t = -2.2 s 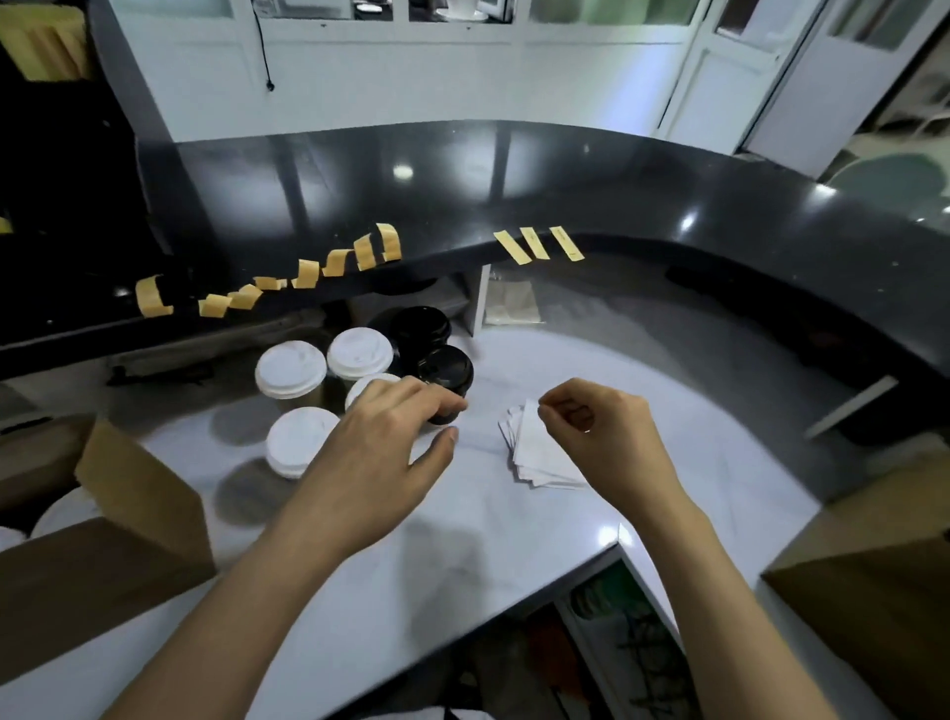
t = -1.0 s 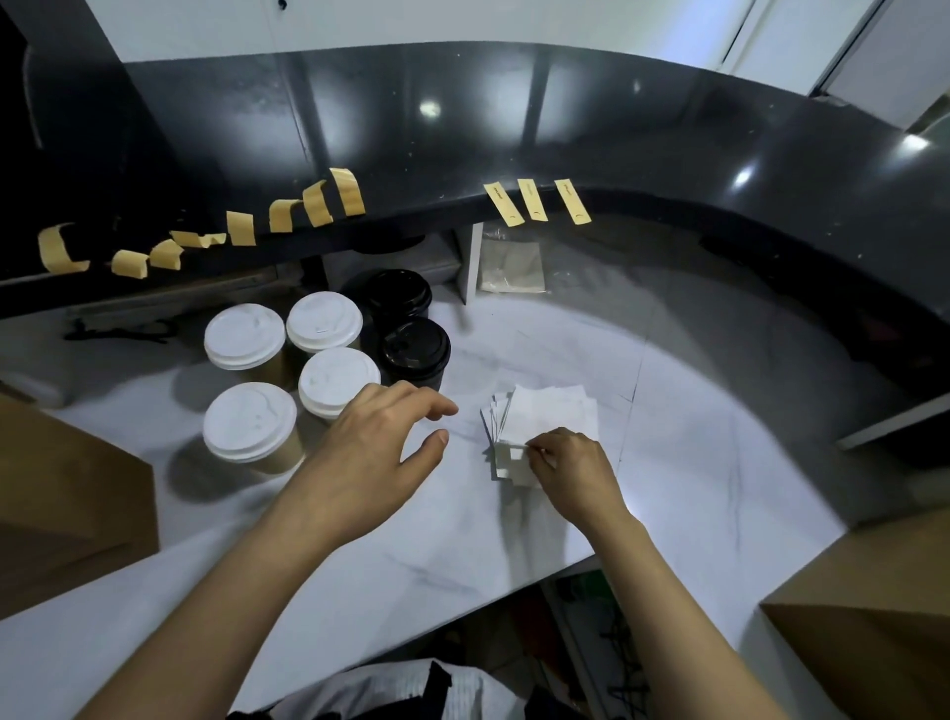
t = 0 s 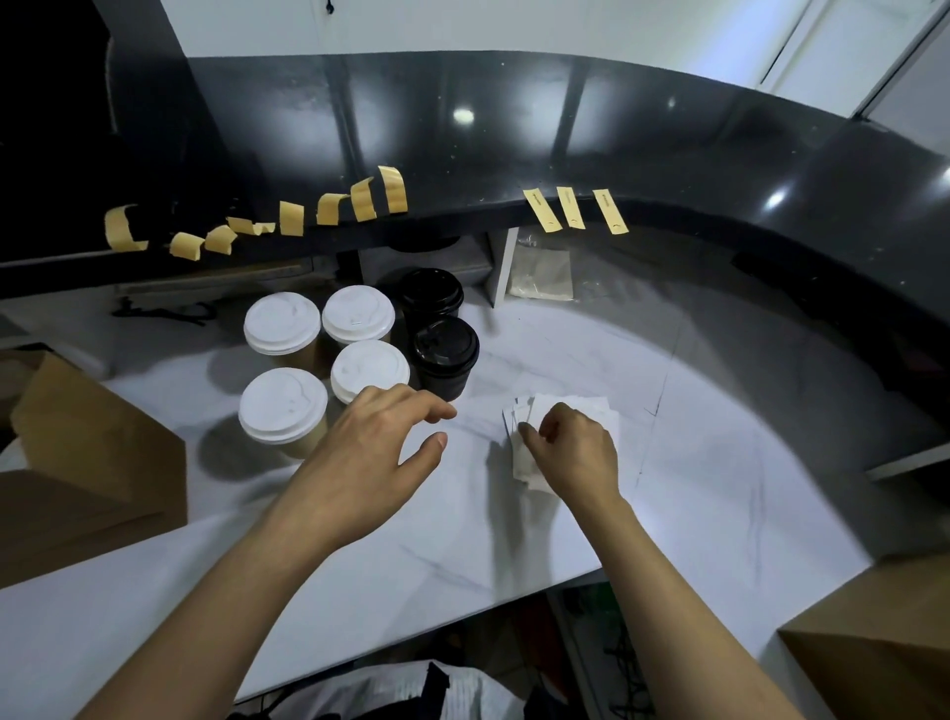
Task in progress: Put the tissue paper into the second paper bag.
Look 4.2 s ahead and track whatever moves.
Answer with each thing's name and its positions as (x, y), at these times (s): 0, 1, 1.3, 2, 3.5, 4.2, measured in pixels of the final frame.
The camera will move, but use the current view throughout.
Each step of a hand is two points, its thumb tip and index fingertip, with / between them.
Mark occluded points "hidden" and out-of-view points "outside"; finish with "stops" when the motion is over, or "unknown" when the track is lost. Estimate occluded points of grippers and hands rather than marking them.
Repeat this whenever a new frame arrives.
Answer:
white tissue paper: (572, 426) (579, 429) (573, 427) (555, 441) (184, 397) (7, 324)
left hand: (441, 433)/(455, 410) (427, 440)/(441, 416) (428, 441)/(442, 417) (430, 449)/(444, 424) (142, 384)/(177, 391) outside
right hand: (530, 426)/(550, 438) (535, 430)/(543, 438) (549, 434)/(556, 442) (560, 425)/(548, 421) (263, 372)/(262, 355) (95, 281)/(111, 286)

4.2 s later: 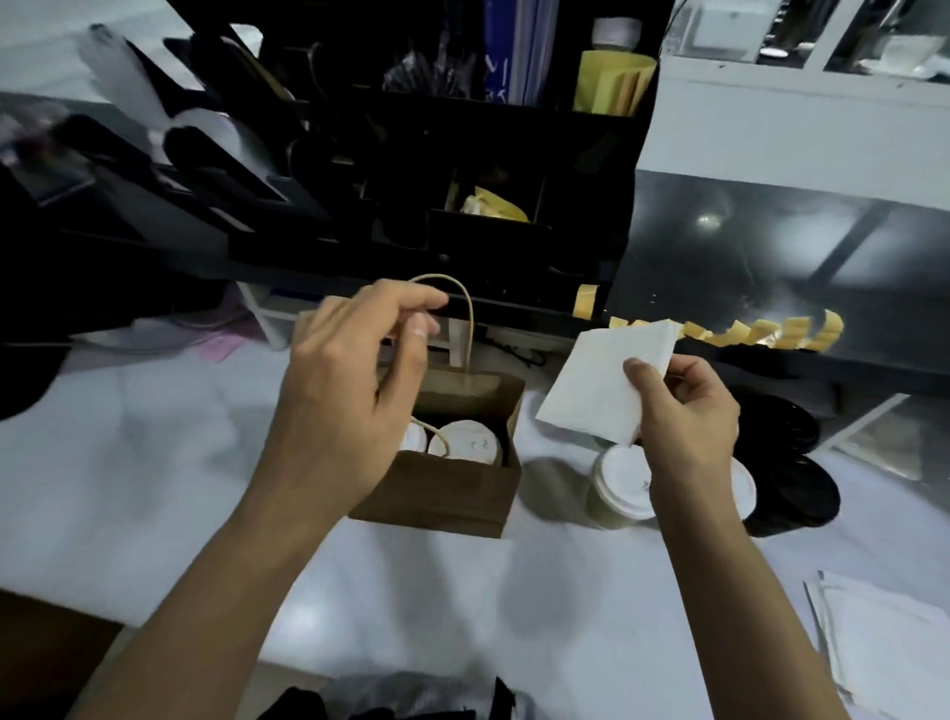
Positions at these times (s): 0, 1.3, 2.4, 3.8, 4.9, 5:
white tissue paper: (606, 382) (398, 417) (490, 439) stops
brown paper bag with handles: (442, 468) (433, 471) (481, 488) stops
left hand: (408, 317)/(431, 298) (375, 442)/(377, 371) (446, 452)/(445, 382) (448, 398)/(465, 369) (455, 384)/(469, 360) (433, 388)/(441, 360)
right hand: (634, 358)/(640, 365) (393, 448)/(408, 427) (556, 414)/(559, 405) (601, 416)/(600, 403) (625, 423)/(618, 416) (610, 426)/(607, 430)

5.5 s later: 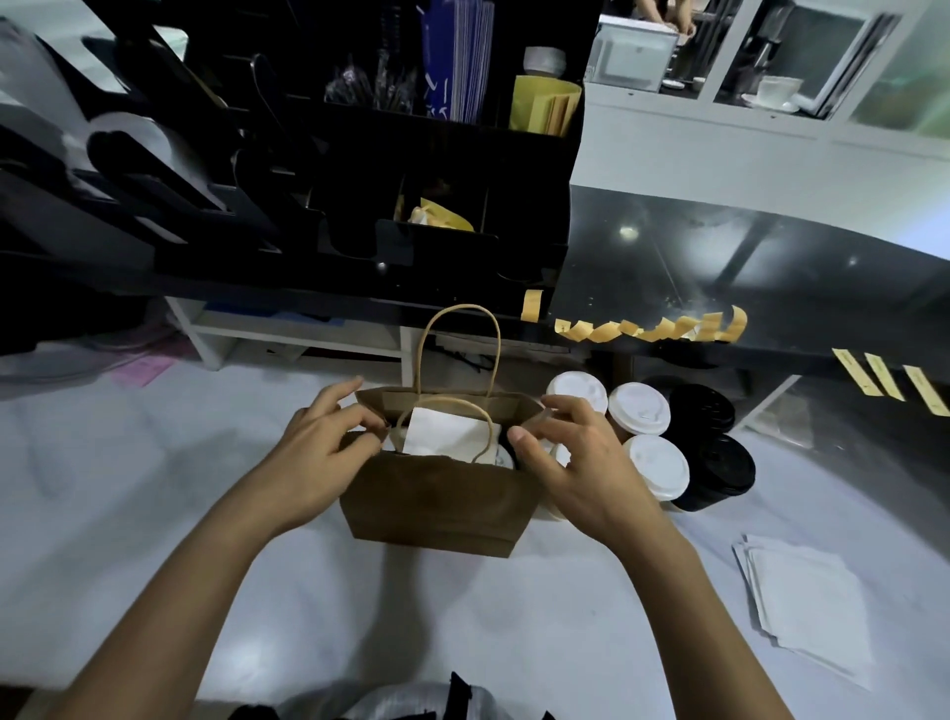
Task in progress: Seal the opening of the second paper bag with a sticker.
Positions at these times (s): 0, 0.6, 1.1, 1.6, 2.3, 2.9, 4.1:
yellow sticker strip: (531, 306) (531, 306) (531, 306) (531, 306) (531, 306) (531, 306) (526, 364)
left hand: (382, 436)/(391, 436) (367, 441)/(364, 417) (371, 446)/(389, 394) (366, 437)/(387, 389) (364, 422)/(379, 414) (363, 427)/(377, 421) (364, 434)/(367, 423)
right hand: (513, 432)/(511, 444) (510, 460)/(522, 431) (491, 469)/(524, 434) (500, 470)/(496, 433) (511, 446)/(510, 437) (526, 327)/(540, 312) (527, 357)/(526, 354)

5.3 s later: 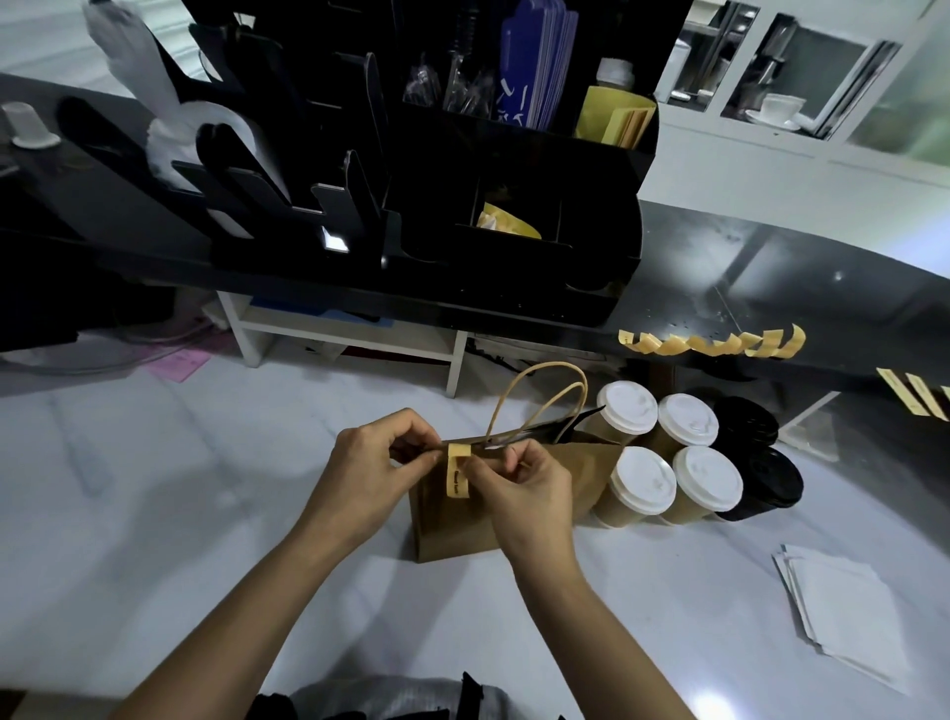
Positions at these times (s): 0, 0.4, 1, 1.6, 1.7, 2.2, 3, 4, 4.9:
brown paper bag with handles: (497, 497) (491, 495) (489, 495) (492, 495) (492, 494) (496, 494) (488, 484) (513, 480) (508, 470)
yellow sticker strip: (459, 471) (456, 465) (456, 461) (457, 471) (454, 470) (455, 471) (441, 451) hidden (441, 450)
left hand: (438, 455)/(441, 446) (436, 457)/(441, 446) (434, 454)/(461, 431) (441, 450)/(461, 438) (441, 450)/(461, 438) (459, 449)/(458, 449) (439, 427)/(441, 428) (490, 428)/(486, 429) (548, 448)/(571, 373)
right hand: (467, 462)/(498, 470) (460, 442)/(494, 470) (455, 436)/(493, 466) (461, 455)/(493, 480) (461, 454)/(494, 481) (464, 464)/(498, 490) (545, 451)/(567, 466) (580, 447)/(582, 421) (614, 404)/(598, 412)

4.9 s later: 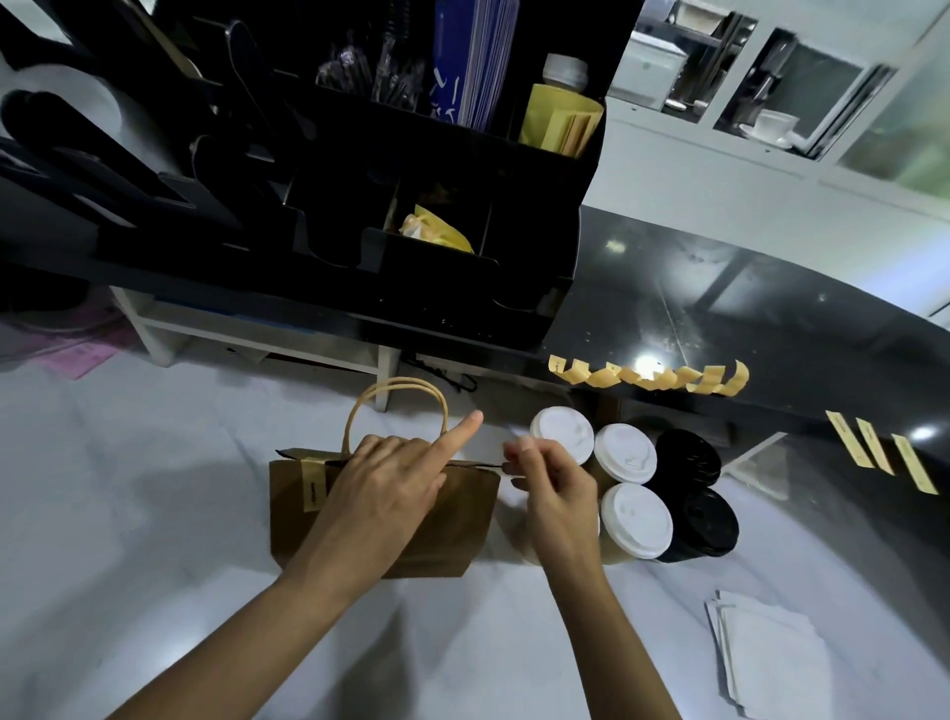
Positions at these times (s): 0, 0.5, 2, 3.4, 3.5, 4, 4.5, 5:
yellow sticker strip: (558, 365) (558, 365) (487, 465) (468, 484) stops
left hand: (445, 488)/(469, 407) (442, 489)/(463, 410) (448, 478)/(463, 403) (447, 485)/(459, 470) (447, 487)/(458, 472) (464, 469)/(464, 459) (462, 466)/(460, 472) (451, 496)/(463, 450)
right hand: (524, 442)/(507, 449) (567, 373)/(537, 380) (490, 467)/(511, 470) (470, 472)/(510, 498) (469, 470)/(504, 498) (466, 488)/(482, 487) (462, 490)/(465, 485) (467, 499)/(471, 494)

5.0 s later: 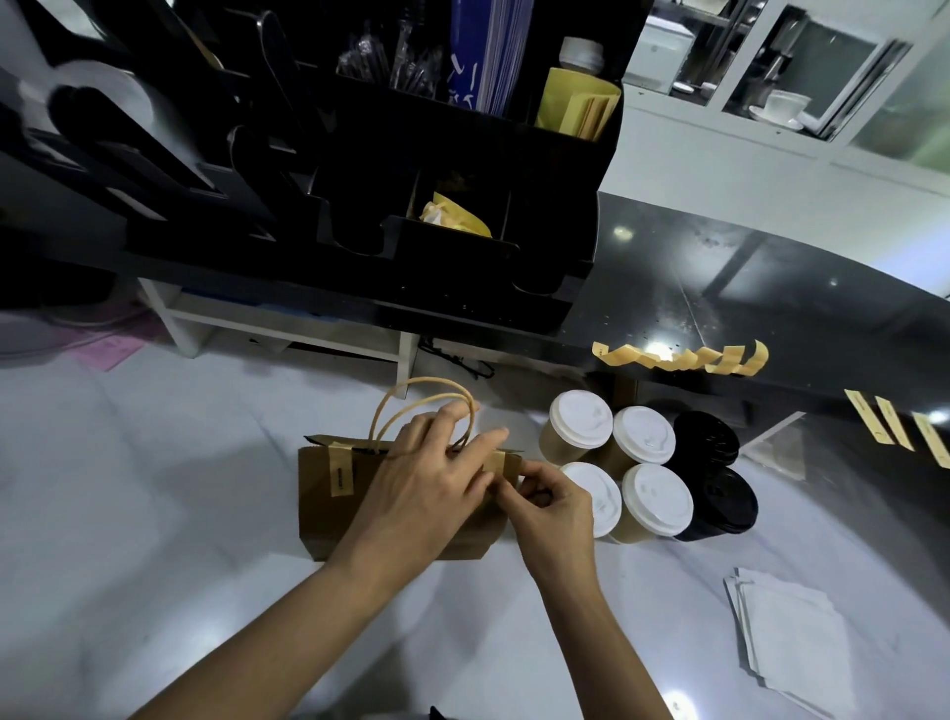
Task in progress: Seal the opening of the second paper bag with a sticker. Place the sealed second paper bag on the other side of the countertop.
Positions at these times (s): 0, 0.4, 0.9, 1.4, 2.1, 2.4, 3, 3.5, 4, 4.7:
brown paper bag with handles: (404, 500) (430, 500) (411, 500) (393, 511) (395, 517) (396, 513) (401, 493) (518, 533) outside hidden
yellow sticker strip: (341, 471) (341, 471) (341, 471) (330, 462) (331, 471) (332, 468) (348, 400) (485, 420) outside hidden
yellow sticker strip: (494, 463) (492, 463) (492, 463) (487, 477) (488, 486) (489, 481) (491, 416) (643, 466) outside hidden
left hand: (480, 475)/(490, 430) (376, 468)/(379, 423) (311, 511)/(276, 444) (315, 523)/(282, 459) (323, 524)/(297, 465) (320, 522)/(294, 463) (334, 511)/(306, 444) (446, 539)/(431, 455) outside/(718, 698) outside
right hand: (494, 478)/(498, 473) (482, 485)/(520, 459) (463, 508)/(499, 480) (452, 529)/(491, 497) (482, 506)/(476, 471) (452, 522)/(495, 486) (449, 523)/(517, 471) (595, 605)/(676, 556) outside unknown

